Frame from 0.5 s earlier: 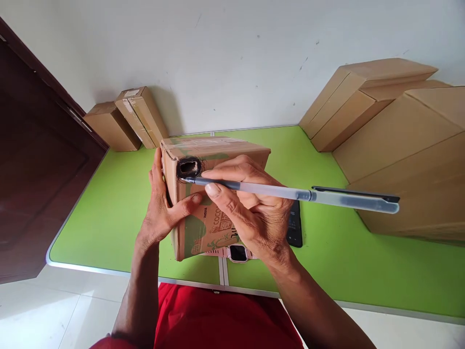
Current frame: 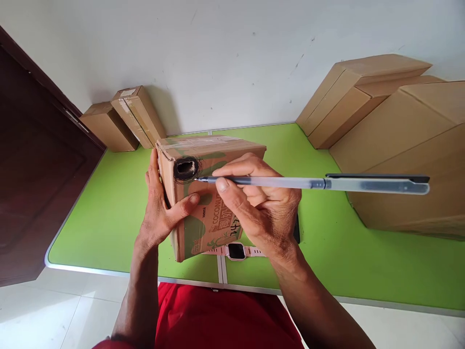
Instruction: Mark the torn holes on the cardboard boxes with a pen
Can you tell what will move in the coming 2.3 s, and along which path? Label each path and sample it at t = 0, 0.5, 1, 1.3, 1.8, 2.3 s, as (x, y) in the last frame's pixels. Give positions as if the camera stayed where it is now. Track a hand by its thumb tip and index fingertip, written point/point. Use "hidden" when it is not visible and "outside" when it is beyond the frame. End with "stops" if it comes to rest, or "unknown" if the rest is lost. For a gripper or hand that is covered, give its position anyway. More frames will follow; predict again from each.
black and clear pen: (312, 183) (441, 189) (248, 212) (245, 211) stops
black smartphone: (296, 228) (296, 228) (296, 228) (296, 228) (289, 213) (285, 222)
right hand: (216, 178)/(213, 185) (329, 141)/(315, 134) (235, 190)/(245, 200) (251, 199)/(239, 201) (261, 211)/(284, 204) (270, 219)/(282, 219)

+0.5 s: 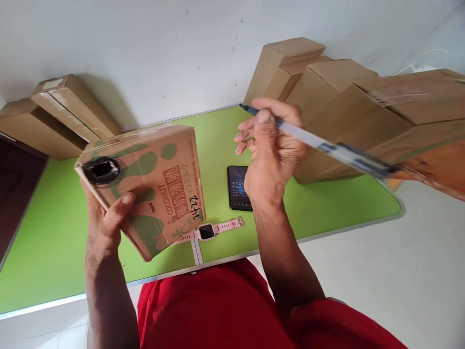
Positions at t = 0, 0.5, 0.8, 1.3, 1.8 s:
black and clear pen: (320, 143) (214, 195) (211, 195) stops
black smartphone: (238, 187) (238, 187) (238, 187) (238, 188) (231, 197)
right hand: (250, 117)/(241, 112) (199, 177)/(209, 185) (214, 182)/(205, 186) (225, 191)/(242, 180) (231, 196)/(241, 194)

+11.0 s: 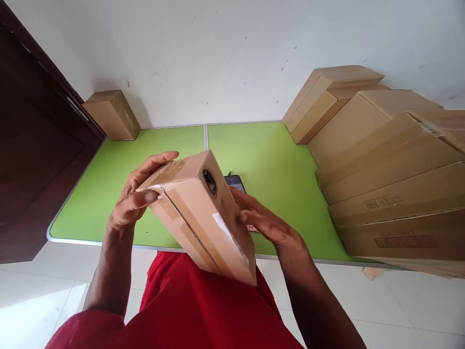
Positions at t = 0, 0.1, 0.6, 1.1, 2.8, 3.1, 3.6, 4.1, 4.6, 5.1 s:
narrow taped cardboard box with white label: (205, 215) (200, 221) (204, 225) (210, 226) (184, 222) (165, 223) (172, 224) (174, 223) (184, 223) (200, 227)
black and clear pen: hidden hidden hidden hidden (223, 199) (223, 199) (223, 199) (228, 195) (237, 187) (265, 161)
left hand: (155, 195)/(173, 155) (153, 191)/(175, 153) (188, 197)/(180, 162) (208, 202)/(191, 164) (171, 194)/(168, 165) (139, 196)/(147, 180) (148, 204)/(153, 174) (156, 201)/(159, 173) (169, 202)/(168, 170) (198, 221)/(181, 165)
right hand: (234, 213)/(212, 189) (225, 228)/(200, 198) (199, 219)/(195, 187) (209, 203)/(216, 173) (253, 193)/(257, 180) (262, 218)/(260, 216) (240, 209)/(231, 206) (223, 194)/(218, 199) (213, 180)/(205, 186) (251, 165)/(261, 169)

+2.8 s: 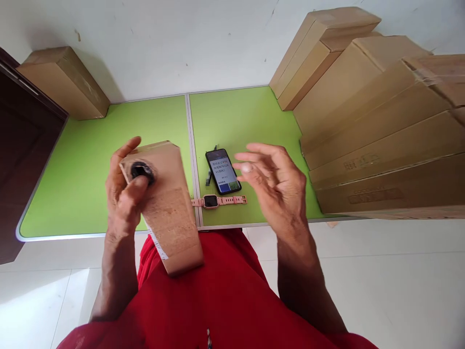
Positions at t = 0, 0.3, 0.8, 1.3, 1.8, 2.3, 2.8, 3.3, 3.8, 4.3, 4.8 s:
narrow taped cardboard box with white label: (166, 206) (147, 209) (154, 209) (155, 208) (166, 207) (184, 209) stops
black and clear pen: (209, 176) (209, 176) (209, 176) (213, 171) (220, 160) hidden hidden hidden hidden (233, 191) (246, 184)
left hand: (146, 177)/(139, 142) (109, 184)/(119, 164) (120, 191)/(124, 156) (129, 187)/(131, 154) (146, 187)/(142, 149) (181, 203)/(156, 141) (185, 201)/(158, 141) (184, 198)/(159, 143) (187, 200)/(160, 142) (187, 195)/(162, 143) (185, 194)/(161, 144)
right hand: (239, 165)/(243, 151) (248, 190)/(247, 188) (227, 184)/(218, 181) (210, 171)/(205, 176) (198, 157)/(190, 165) (236, 127)/(250, 129) (208, 204)/(198, 205) (220, 195)/(211, 200) (266, 198)/(223, 189) (201, 186)/(198, 181) (213, 178)/(211, 179)

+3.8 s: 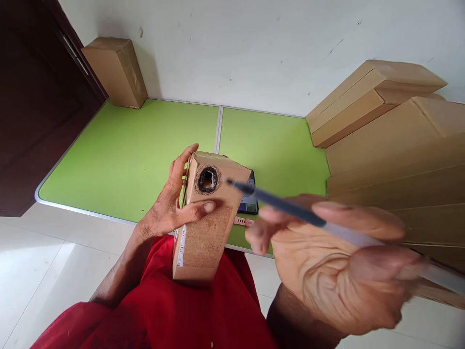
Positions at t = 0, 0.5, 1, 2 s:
black and clear pen: hidden (312, 227) (329, 224) (271, 203)
left hand: (214, 210)/(200, 145) (215, 205)/(198, 146) (213, 204)/(197, 147) (197, 194)/(189, 147)
right hand: (348, 245)/(303, 222) (240, 203)/(242, 197) (255, 198)/(253, 199) (275, 203)/(259, 190)

